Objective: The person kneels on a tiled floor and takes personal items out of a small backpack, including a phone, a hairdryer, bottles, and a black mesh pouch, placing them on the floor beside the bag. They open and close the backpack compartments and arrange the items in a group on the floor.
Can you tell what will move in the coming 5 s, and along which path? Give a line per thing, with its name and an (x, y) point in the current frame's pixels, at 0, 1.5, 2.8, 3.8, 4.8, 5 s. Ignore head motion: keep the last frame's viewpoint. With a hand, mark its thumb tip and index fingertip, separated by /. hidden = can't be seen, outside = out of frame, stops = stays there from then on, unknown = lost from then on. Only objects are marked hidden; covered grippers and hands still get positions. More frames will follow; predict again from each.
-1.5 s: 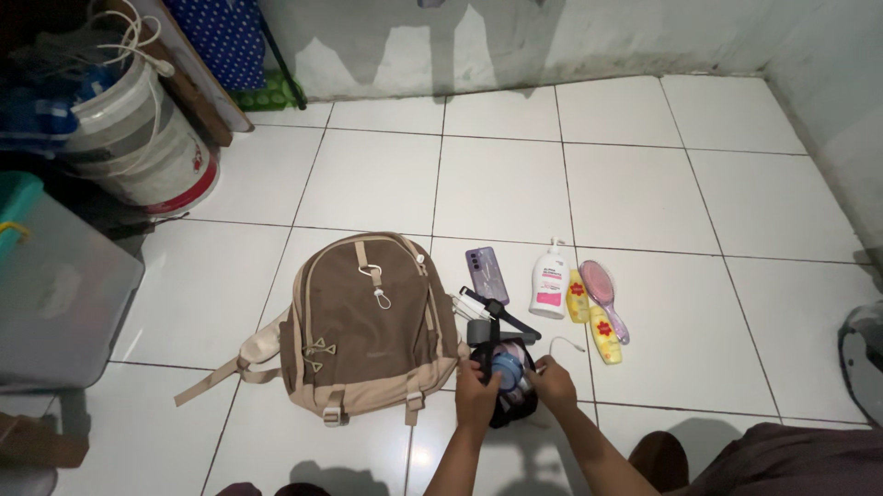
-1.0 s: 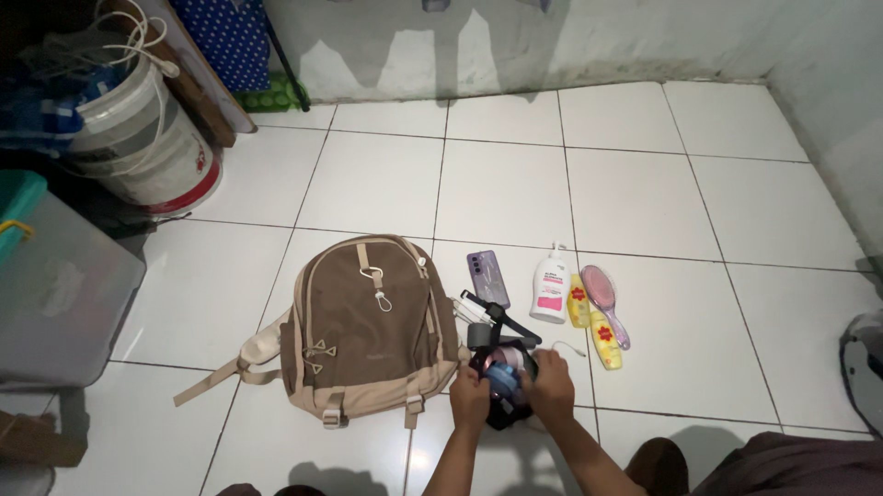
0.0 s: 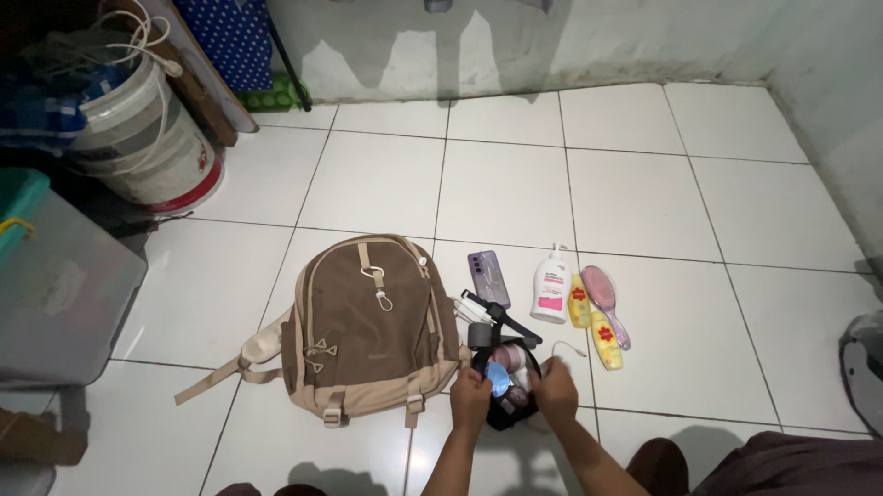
left hand: (488, 379)/(479, 381) (478, 373)/(477, 377) (506, 411)/(521, 420) (496, 414)/(489, 407) (498, 423)/(497, 424) (493, 419)/(491, 420)
right hand: (529, 372)/(544, 368) (524, 373)/(525, 373) (498, 420)/(495, 426) (501, 415)/(509, 410) (524, 362)/(522, 365) (527, 354)/(526, 357)

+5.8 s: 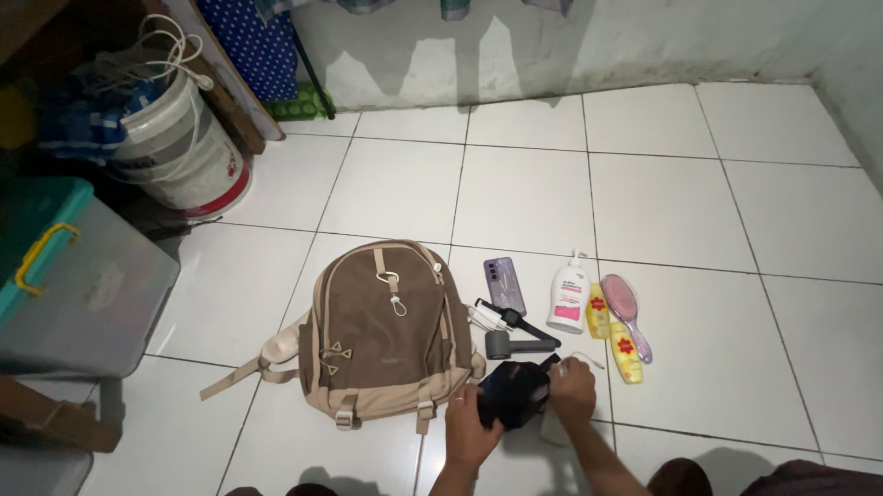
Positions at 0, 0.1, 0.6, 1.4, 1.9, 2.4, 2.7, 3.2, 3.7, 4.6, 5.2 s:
black mesh pouch: (512, 394) (510, 393) (503, 393) (539, 381) (551, 375) (602, 373) (598, 370) (605, 374) stops
brown and beige backpack: (385, 328) (385, 328) (385, 328) (385, 328) (385, 328) (390, 322) (383, 329) (396, 319) (369, 309) (381, 361) (387, 359)
left hand: (494, 421)/(482, 391) (498, 423)/(480, 381) (502, 419)/(473, 383) (536, 420)/(515, 390) (510, 407)/(507, 391) (461, 378)/(437, 355) (420, 402)/(409, 378) (424, 343)/(419, 342) (387, 296)/(402, 297) (442, 396)/(411, 358) (450, 413)/(418, 364)
right hand: (555, 363)/(564, 362) (534, 376)/(550, 359) (535, 376)/(554, 369) (538, 372)/(563, 364) (551, 368)/(570, 358) (591, 384)/(631, 350) (590, 374)/(629, 346) (469, 391)/(484, 354) (447, 315)/(455, 274) (442, 334)/(450, 329) (453, 377)/(461, 378)

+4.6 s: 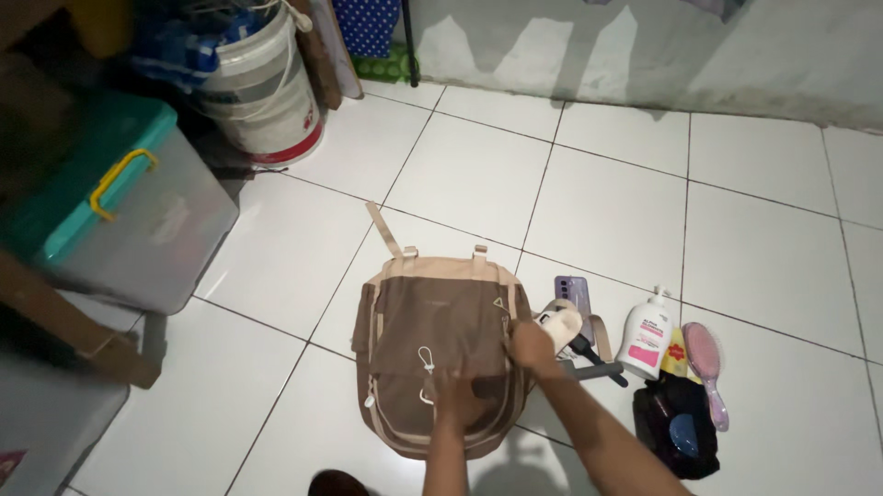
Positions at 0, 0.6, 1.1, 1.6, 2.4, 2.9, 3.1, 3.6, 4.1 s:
brown and beige backpack: (441, 354) (442, 356) (447, 349) (443, 348) (457, 342) (461, 349) (460, 354) (456, 353) (468, 349)
left hand: (499, 405)/(469, 356) (501, 424)/(474, 364) (504, 389)/(490, 385) (509, 376)/(497, 377) (495, 378)/(479, 380) (447, 419)/(447, 417) (407, 411)/(404, 412) (372, 341)/(375, 336) (433, 304)/(407, 289)
right hand: (505, 338)/(513, 334) (505, 384)/(513, 387) (517, 413)/(511, 411) (518, 422)/(510, 420) (494, 372)/(491, 378) (495, 374)/(494, 377) (505, 368)/(506, 375) (510, 342)/(511, 352) (530, 214)/(517, 217)

